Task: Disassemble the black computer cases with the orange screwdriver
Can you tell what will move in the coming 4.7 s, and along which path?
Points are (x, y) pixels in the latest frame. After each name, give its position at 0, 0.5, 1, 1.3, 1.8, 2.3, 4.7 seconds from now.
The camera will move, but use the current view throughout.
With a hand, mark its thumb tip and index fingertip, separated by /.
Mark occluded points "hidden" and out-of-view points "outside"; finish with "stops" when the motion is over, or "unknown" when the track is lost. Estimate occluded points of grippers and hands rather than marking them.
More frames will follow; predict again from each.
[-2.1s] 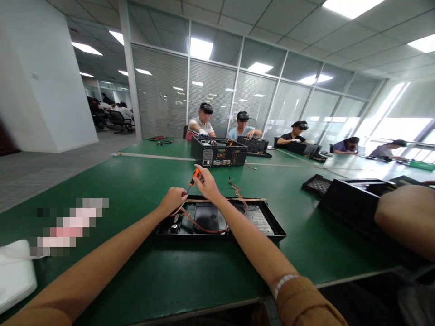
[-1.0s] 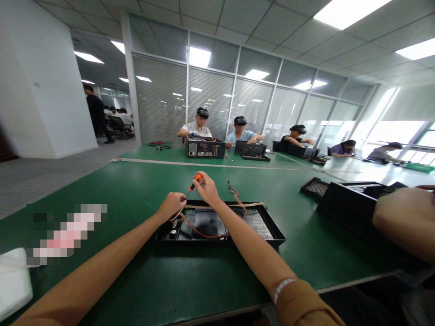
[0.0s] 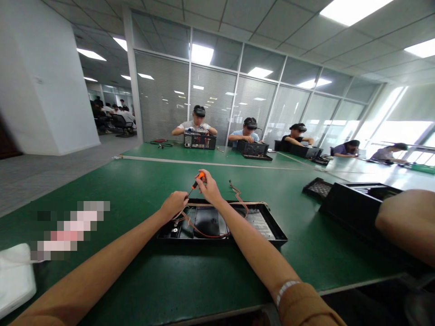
orange screwdriver: (197, 181) (196, 181) (197, 180) (196, 181) (197, 182) (194, 183) (255, 189)
black panel with ribbon cables: (219, 224) (219, 224) (219, 224) (219, 224) (219, 224) (211, 221) (150, 174)
black computer case: (357, 213) (357, 213) (357, 213) (357, 213) (357, 213) (357, 213) (253, 184)
left hand: (188, 199)/(187, 201) (187, 199)/(187, 202) (189, 199)/(187, 201) (189, 199)/(188, 201) (189, 198)/(188, 201) (185, 198)/(183, 201) (129, 170)/(127, 171)
right hand: (198, 180)/(198, 172) (197, 181)/(197, 172) (198, 181)/(198, 171) (198, 181)/(197, 171) (197, 181)/(198, 175) (198, 181)/(195, 178) (251, 204)/(252, 191)

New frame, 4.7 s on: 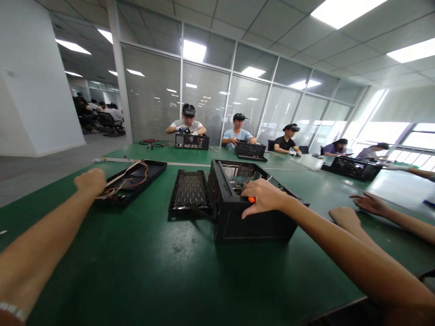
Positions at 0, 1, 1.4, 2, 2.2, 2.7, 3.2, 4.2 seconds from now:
orange screwdriver: (251, 199) (270, 216) (241, 186) (232, 208) (242, 198) (241, 197) (233, 203) (231, 206)
black panel with ribbon cables: (130, 181) (105, 195) stops
black computer case: (250, 201) (228, 200) (194, 185) (186, 183) stops
black mesh front panel: (190, 194) (169, 237) (167, 246) (151, 239) (152, 237) (154, 218) (153, 219) (153, 222)
left hand: (105, 177)/(102, 178) (215, 171)/(214, 170) (187, 163)/(183, 160) (185, 242)/(185, 244) (184, 236)/(184, 237) (193, 216)/(193, 215) (203, 228)/(208, 226) (206, 232)/(206, 230)
right hand: (247, 218)/(247, 201) (256, 218)/(253, 200) (232, 187)/(238, 174) (233, 211)/(234, 210) (243, 202)/(240, 200) (236, 195)/(237, 188) (232, 202)/(236, 190) (231, 206)/(238, 197)

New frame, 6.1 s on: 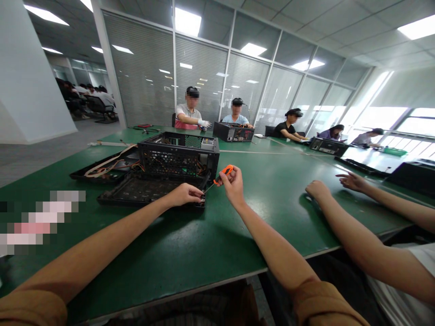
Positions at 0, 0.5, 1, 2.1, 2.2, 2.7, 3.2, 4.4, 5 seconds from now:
orange screwdriver: (222, 177) (220, 178) (217, 180) (214, 181) (214, 180) (212, 181) (212, 180) (214, 181) (227, 181)
right hand: (223, 174)/(229, 169) (220, 176)/(226, 170) (216, 179)/(220, 172) (216, 180)/(219, 174) (217, 180)/(217, 174) (217, 180)/(217, 174) (218, 179)/(215, 174) (217, 180)/(215, 174) (218, 179)/(220, 181)

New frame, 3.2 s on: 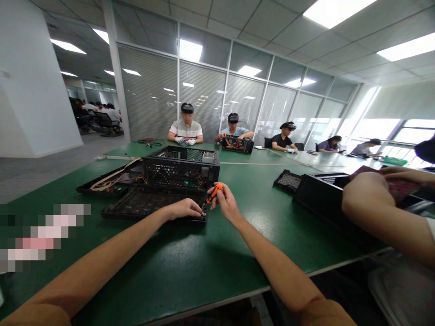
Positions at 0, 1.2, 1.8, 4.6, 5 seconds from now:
orange screwdriver: (213, 193) (216, 194) (228, 193) (228, 184) (248, 232)
black mesh front panel: (154, 205) (154, 205) (153, 205) (190, 159) (190, 159)
black computer case with red motherboard: (326, 204) (326, 204) (326, 204) (249, 203) (245, 213)
black mesh front panel: (287, 182) (287, 182) (287, 182) (192, 182) (159, 227)
left hand: (201, 217)/(205, 216) (201, 216)/(205, 216) (201, 216)/(204, 216) (183, 173)/(185, 173) (231, 178)/(236, 179)
right hand: (219, 192)/(216, 187) (218, 193)/(216, 187) (219, 192)/(221, 194) (219, 190)/(232, 187) (236, 253)/(244, 228)

